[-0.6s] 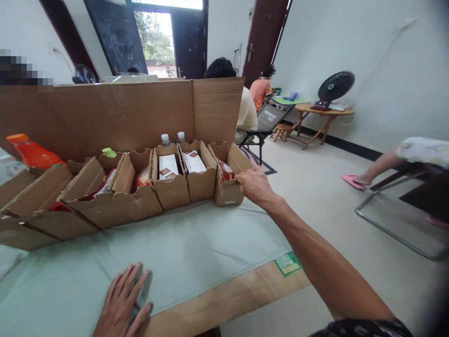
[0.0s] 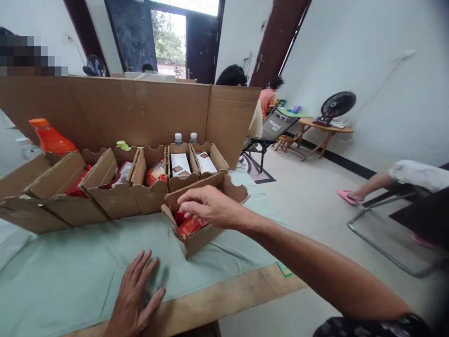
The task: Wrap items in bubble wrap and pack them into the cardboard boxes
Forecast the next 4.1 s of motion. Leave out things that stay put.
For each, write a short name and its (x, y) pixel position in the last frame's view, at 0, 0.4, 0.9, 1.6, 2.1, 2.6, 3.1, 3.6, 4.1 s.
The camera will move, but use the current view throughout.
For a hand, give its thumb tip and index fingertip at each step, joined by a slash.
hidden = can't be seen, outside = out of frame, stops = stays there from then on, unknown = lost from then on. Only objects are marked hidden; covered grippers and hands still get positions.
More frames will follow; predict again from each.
cardboard box with red snack packets: (203, 217) (200, 215) (200, 207) (203, 204) (203, 199) stops
bubble wrap sheet: hidden hidden hidden hidden hidden hidden outside outside (118, 276)
left hand: (157, 284)/(157, 259) (176, 264)/(161, 234) (170, 246)/(171, 226) (169, 240)/(169, 220) (143, 328)/(155, 301) outside outside outside (103, 329)/(112, 290)
right hand: (189, 204)/(184, 213) (220, 165)/(224, 169) (235, 189)/(228, 194) (247, 213)/(234, 207) (218, 266)/(217, 254) unknown

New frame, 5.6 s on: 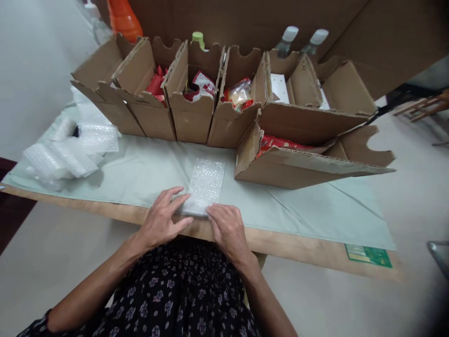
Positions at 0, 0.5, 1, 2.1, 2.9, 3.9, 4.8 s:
cardboard box with red snack packets: (307, 150) (307, 150) (307, 150) (307, 150) (308, 169) (290, 161) (248, 175)
bubble wrap sheet: (205, 187) (202, 191) (200, 192) (203, 223) (315, 149) (262, 164) (262, 164)
left hand: (189, 213)/(191, 197) (189, 201)/(193, 194) (190, 196)/(193, 190) (196, 207)/(190, 187) (258, 173)/(273, 172) unknown
right hand: (209, 215)/(200, 211) (209, 215)/(204, 207) (211, 211)/(208, 200) (217, 231)/(223, 204) (343, 137)/(328, 137) (317, 191)/(319, 184) (291, 207)/(285, 189)

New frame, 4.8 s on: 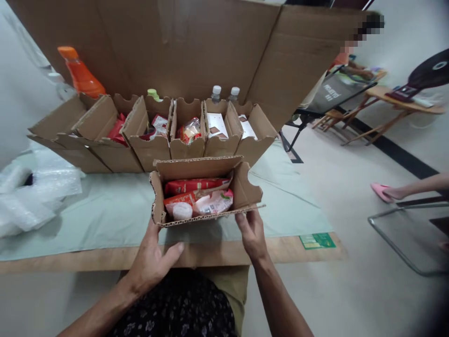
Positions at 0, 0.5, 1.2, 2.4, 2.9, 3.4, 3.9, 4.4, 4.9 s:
cardboard box with red snack packets: (205, 192) (276, 201) (294, 172) (275, 137) stops
cardboard box with white carton: (253, 131) (253, 131) (253, 131) (269, 163) (297, 222) (203, 173) (205, 169) stops
left hand: (179, 241)/(168, 210) (264, 296)/(252, 223) (212, 224)/(214, 206) (214, 223)/(214, 204) (250, 221)/(242, 187) (183, 205)/(168, 183) (177, 202)/(166, 181) (154, 204)/(144, 180) (29, 211)/(20, 210)

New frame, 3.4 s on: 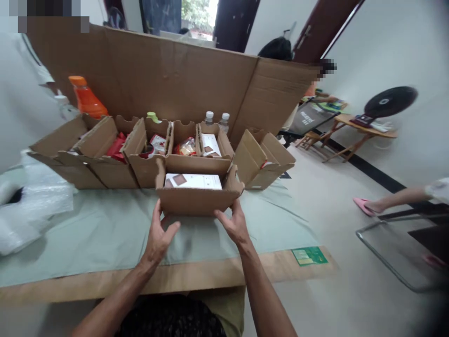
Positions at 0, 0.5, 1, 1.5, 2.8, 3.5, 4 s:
bubble wrap sheet: hidden hidden outside outside outside outside (123, 296)
left hand: (177, 221)/(163, 199) (171, 219)/(161, 197) (148, 221)/(139, 196) (9, 230)/outside outside/(149, 306) (89, 300)/(95, 278) (134, 204)/(140, 189)
right hand: (217, 211)/(223, 198) (232, 200)/(234, 186) (214, 188)/(219, 174) unknown

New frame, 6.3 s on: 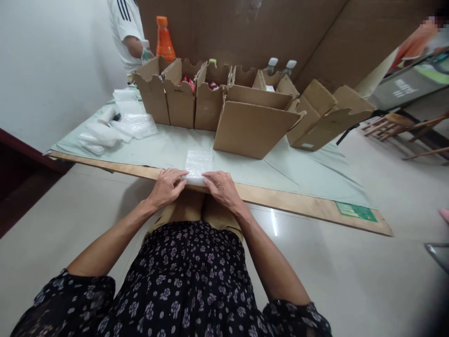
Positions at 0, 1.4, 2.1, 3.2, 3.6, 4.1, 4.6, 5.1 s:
cardboard box with white carton: (255, 124) (255, 124) (255, 124) (255, 124) (257, 125) (234, 122) (326, 156) (330, 147)
bubble wrap sheet: (198, 168) (194, 177) (243, 179) (284, 122) stops
left hand: (185, 181)/(189, 174) (197, 182)/(198, 176) (223, 175)/(224, 164) (238, 116)/(244, 99) (235, 143)/(225, 126) (210, 149)/(200, 131) (271, 152)/(272, 134) (309, 183)/(294, 157)
right hand: (205, 180)/(200, 175) (201, 185)/(201, 180) (262, 167)/(258, 167) (306, 99)/(303, 105) (277, 141)/(276, 139) (260, 149)/(264, 141) (320, 199)/(337, 194) (324, 183)/(320, 184)

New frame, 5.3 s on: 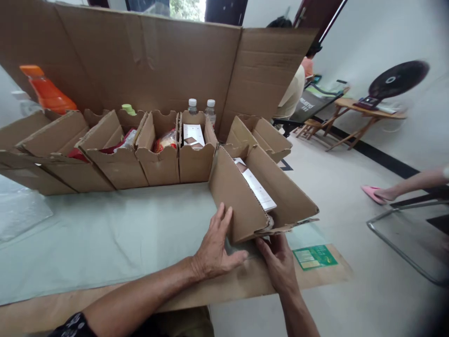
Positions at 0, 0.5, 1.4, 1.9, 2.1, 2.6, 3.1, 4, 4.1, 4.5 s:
cardboard box with white carton: (258, 194) (249, 180) (234, 150) (224, 141) stops
cardboard box with white carton: (197, 147) (197, 147) (197, 147) (197, 147) (196, 145) (233, 231) (205, 221) (157, 179) (146, 180) (143, 176)
left hand: (246, 253)/(232, 207) (221, 224)/(224, 198) (231, 244)/(230, 222) (230, 243)/(229, 221) (229, 242)/(228, 223) (163, 241)/(156, 213) (158, 242)/(159, 222) (126, 213)/(117, 197) (125, 215)/(116, 197) unknown
right hand: (257, 235)/(261, 224) (245, 218)/(253, 215) (232, 184)/(232, 183) (214, 170)/(212, 158) (201, 153)/(198, 144) (287, 285)/(282, 262) (241, 287)/(259, 251) (155, 179)/(162, 162) (138, 182)/(160, 176) (134, 181)/(157, 167)

